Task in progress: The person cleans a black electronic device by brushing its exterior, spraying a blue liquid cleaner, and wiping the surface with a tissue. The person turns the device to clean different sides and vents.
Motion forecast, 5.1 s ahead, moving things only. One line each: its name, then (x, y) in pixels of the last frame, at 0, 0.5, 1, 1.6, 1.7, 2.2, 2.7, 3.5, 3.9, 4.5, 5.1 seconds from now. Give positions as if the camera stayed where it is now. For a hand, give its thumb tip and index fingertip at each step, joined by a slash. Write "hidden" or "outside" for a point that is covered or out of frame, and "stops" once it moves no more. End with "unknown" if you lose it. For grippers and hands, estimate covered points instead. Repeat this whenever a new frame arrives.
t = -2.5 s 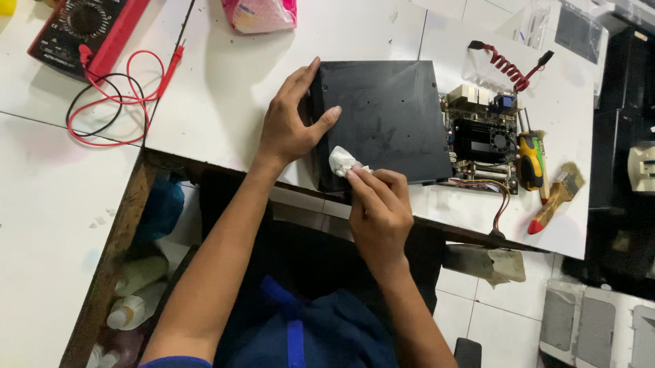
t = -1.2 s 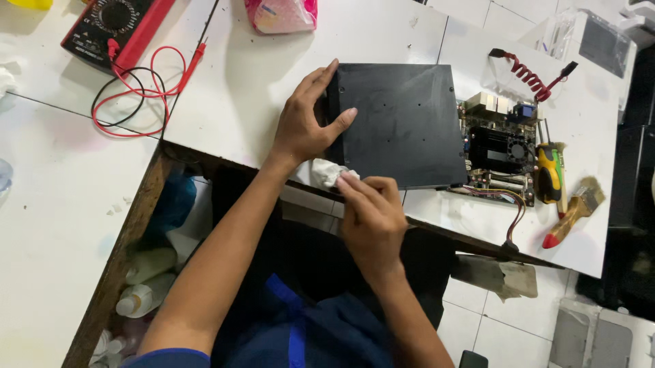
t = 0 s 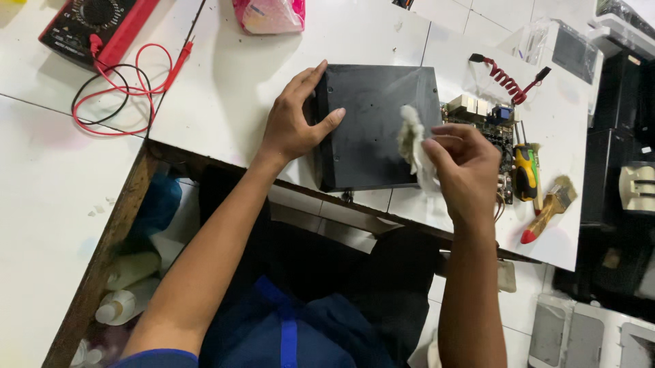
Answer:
crumpled white tissue: (414, 143) (406, 132) (435, 110) (412, 111) (419, 108) (417, 83) (400, 70) (347, 58) (324, 70) (323, 84) (329, 118)
left hand: (343, 118)/(325, 67) (343, 118)/(326, 67) (343, 117)/(326, 67) (347, 124)/(327, 66) (354, 143)/(330, 67) (353, 163)/(330, 68) (354, 167)/(330, 65) (355, 160)/(325, 71) (354, 159)/(324, 73) (355, 158)/(327, 72) (347, 84)/(339, 73)
right hand: (427, 150)/(431, 140) (398, 149)/(407, 127) (436, 132)/(439, 123) (411, 133)/(415, 122) (417, 129)/(418, 125) (417, 99)/(420, 95) (402, 89)/(403, 88) (352, 73)/(354, 71) (335, 87)/(336, 85) (335, 100)/(334, 99) (343, 132)/(343, 129)

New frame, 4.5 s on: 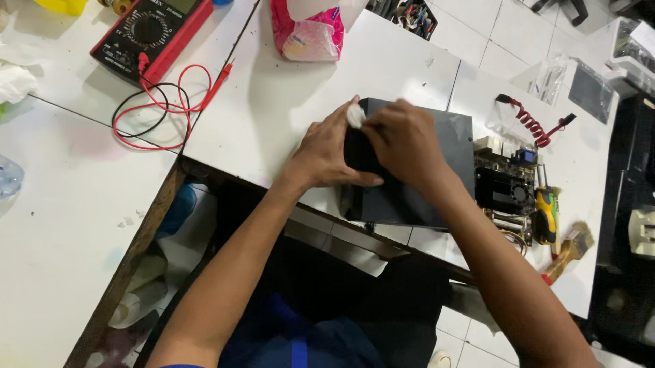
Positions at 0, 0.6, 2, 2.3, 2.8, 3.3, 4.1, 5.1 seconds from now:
crumpled white tissue: (356, 116) (361, 151) (497, 233) (542, 263) (472, 214) (466, 222) (413, 217) (459, 160)
left hand: (382, 191)/(361, 103) (379, 118)/(370, 104) (381, 119)/(374, 105) (376, 121)/(369, 107) (377, 118)/(369, 106) (410, 144)/(413, 117) (403, 151)/(403, 130) (398, 149)/(399, 126)
right hand: (366, 132)/(366, 131) (373, 165)/(374, 163) (497, 238)/(496, 235) (528, 274)/(540, 245) (476, 224)/(473, 218) (464, 221)/(469, 212) (414, 223)/(417, 216) (457, 165)/(459, 164)

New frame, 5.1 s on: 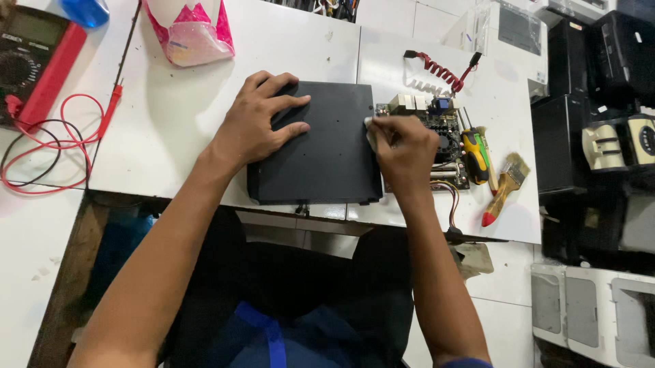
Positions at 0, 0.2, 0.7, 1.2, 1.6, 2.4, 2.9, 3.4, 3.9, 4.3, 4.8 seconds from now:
black electronic device: (315, 143) (315, 143) (308, 164) (312, 157) (312, 157) (314, 148) (327, 151) (330, 149) stops
crumpled white tissue: (370, 125) (367, 82) (350, 151) (355, 112) (334, 104) (302, 91) (363, 92) (302, 103) (372, 114) (357, 227) (367, 113)
left hand: (310, 129)/(307, 107) (309, 130)/(306, 108) (312, 147)/(311, 126) (313, 143)/(310, 122) (300, 117)/(305, 87) (260, 113)/(261, 84) (274, 112)/(277, 86) (267, 111)/(271, 87) (325, 120)/(340, 110) (326, 119)/(340, 113) (316, 110)/(328, 99)
right hand: (371, 131)/(371, 129) (368, 87)/(368, 85) (359, 150)/(355, 147) (360, 121)/(357, 122) (336, 113)/(336, 111) (300, 98)/(299, 96) (358, 103)/(362, 99) (306, 110)/(310, 106) (374, 122)/(373, 117) (366, 237)/(361, 233) (373, 120)/(372, 116)

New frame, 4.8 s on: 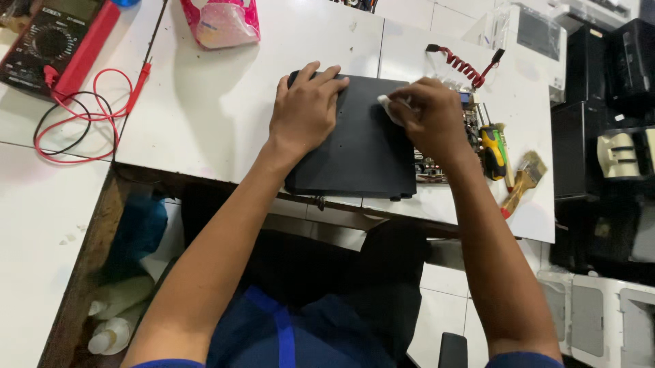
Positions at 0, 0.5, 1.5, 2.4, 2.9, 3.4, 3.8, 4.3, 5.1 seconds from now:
crumpled white tissue: (387, 103) (362, 189) (368, 90) (309, 191) (305, 190) (331, 210) (349, 195) (353, 192) (422, 170)
left hand: (337, 97)/(349, 88) (334, 100)/(349, 92) (305, 86)/(312, 70) (305, 86)/(315, 76) (304, 87)/(316, 79) (302, 86)/(316, 77) (303, 89)/(316, 81) (301, 87)/(313, 79) (299, 88)/(310, 80)
right hand: (392, 111)/(392, 106) (372, 189)/(367, 185) (374, 106)/(371, 100) (324, 192)/(317, 190) (325, 190)/(315, 191) (349, 209)/(347, 202) (360, 202)/(360, 199) (368, 197)/(366, 192) (425, 183)/(425, 175)

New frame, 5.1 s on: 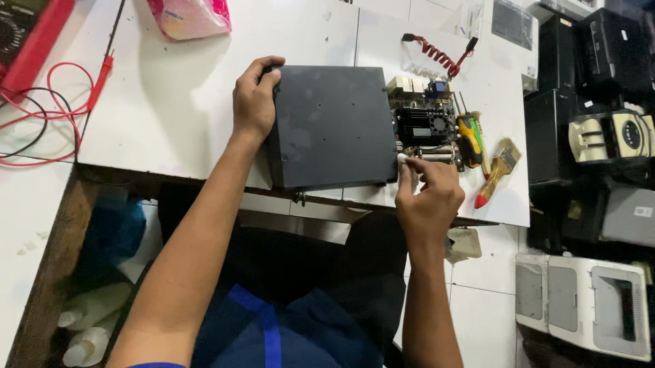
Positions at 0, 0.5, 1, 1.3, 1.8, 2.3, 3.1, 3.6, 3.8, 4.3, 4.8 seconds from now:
crumpled white tissue: (402, 159) (388, 166) (383, 72) (388, 102) (440, 184) (423, 189) (381, 149) (316, 102) (331, 95) (285, 179) (267, 164)
right hand: (406, 172)/(405, 164) (390, 180)/(392, 174) (383, 78)/(387, 83) (388, 111)/(392, 117) (446, 184)/(445, 179) (431, 200)/(435, 184) (384, 157)/(386, 144) (327, 103)/(322, 103) (339, 102)/(334, 99) (297, 180)/(289, 182) (276, 163)/(276, 168)

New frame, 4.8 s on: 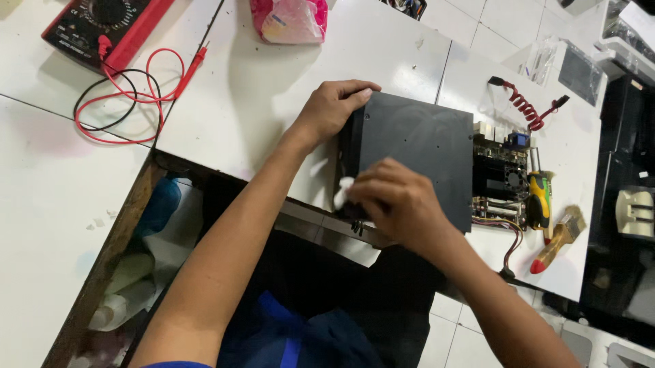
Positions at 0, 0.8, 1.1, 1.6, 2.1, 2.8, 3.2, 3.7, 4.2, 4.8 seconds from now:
crumpled white tissue: (344, 191) (371, 95) (438, 102) (403, 94) (359, 171) (376, 194) (454, 163) (424, 149) (388, 147) (379, 113)
left hand: (372, 95)/(380, 91) (362, 90)/(377, 87) (361, 89)/(375, 95) (358, 90)/(371, 97) (361, 91)/(374, 97) stops
right hand: (353, 192)/(351, 197) (382, 102)/(381, 98) (435, 110)/(436, 106) (407, 104)/(406, 98) (375, 178)/(368, 177) (398, 202)/(390, 206) (447, 190)/(445, 191) (428, 170)/(426, 169) (407, 152)/(406, 152) (390, 132)/(386, 130)

